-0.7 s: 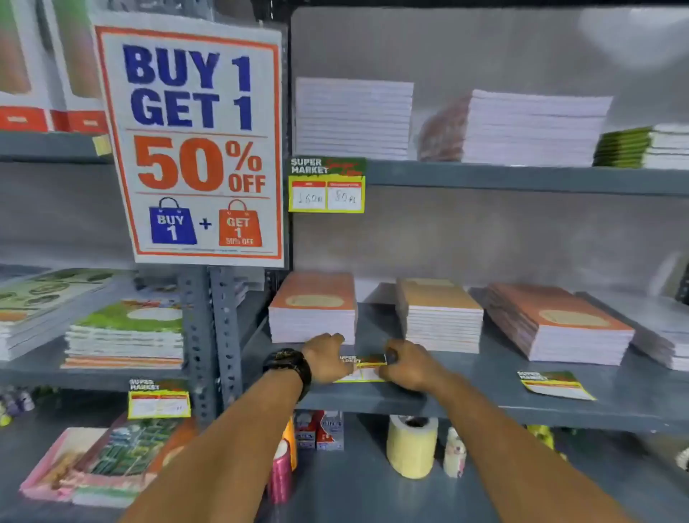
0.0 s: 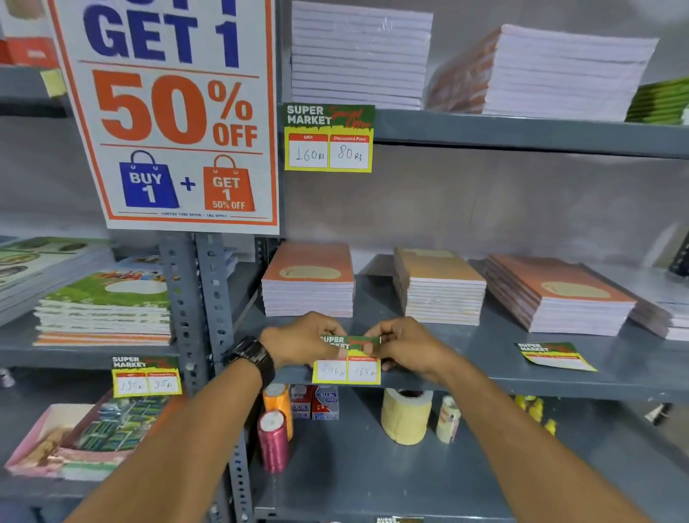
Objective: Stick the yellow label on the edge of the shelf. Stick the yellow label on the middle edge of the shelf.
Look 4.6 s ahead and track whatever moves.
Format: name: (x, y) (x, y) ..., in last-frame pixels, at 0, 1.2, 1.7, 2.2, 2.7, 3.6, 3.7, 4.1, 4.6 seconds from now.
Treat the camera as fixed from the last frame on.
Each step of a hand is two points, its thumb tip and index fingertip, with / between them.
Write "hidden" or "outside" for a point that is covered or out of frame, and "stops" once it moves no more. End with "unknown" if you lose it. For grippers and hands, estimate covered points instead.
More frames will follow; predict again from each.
yellow and green price label: (347, 360) (340, 386) stops
yellow and green price label: (554, 355) (554, 355) (554, 355) (554, 355) (554, 355) (559, 354) (564, 356) (577, 406) (581, 397)
left hand: (345, 354)/(345, 348) (330, 372)/(331, 370) (327, 374)/(322, 368) (311, 424)/(329, 375) (362, 414)/(370, 369) (563, 356)/(536, 328) (563, 353)/(551, 338) (565, 395)/(570, 389) (571, 391)/(566, 383)
right hand: (364, 351)/(364, 347) (348, 376)/(350, 376) (353, 388)/(356, 373) (365, 427)/(344, 384) (475, 371)/(468, 344) (569, 356)/(562, 342) (576, 354)/(565, 345) (597, 401)/(585, 397) (595, 405)/(592, 398)

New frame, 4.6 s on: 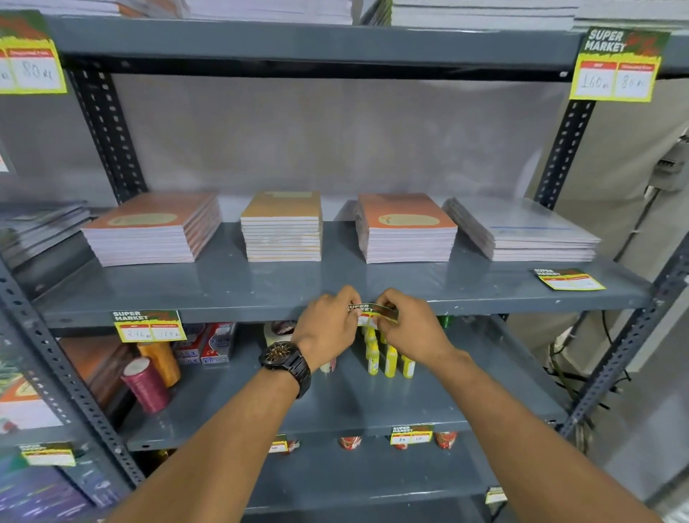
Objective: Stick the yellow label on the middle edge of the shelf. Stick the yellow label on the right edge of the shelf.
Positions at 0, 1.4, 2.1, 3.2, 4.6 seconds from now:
yellow and green price label: (568, 279) (568, 279) (568, 279) (567, 280) (561, 315)
left hand: (357, 310)/(357, 304) (339, 313)/(334, 300) (335, 320)/(338, 300) (561, 278)/(540, 263) (544, 306)/(537, 309)
right hand: (380, 320)/(377, 315) (367, 346)/(360, 317) (396, 328)/(391, 298) (576, 278)/(575, 269) (570, 309)/(578, 310)

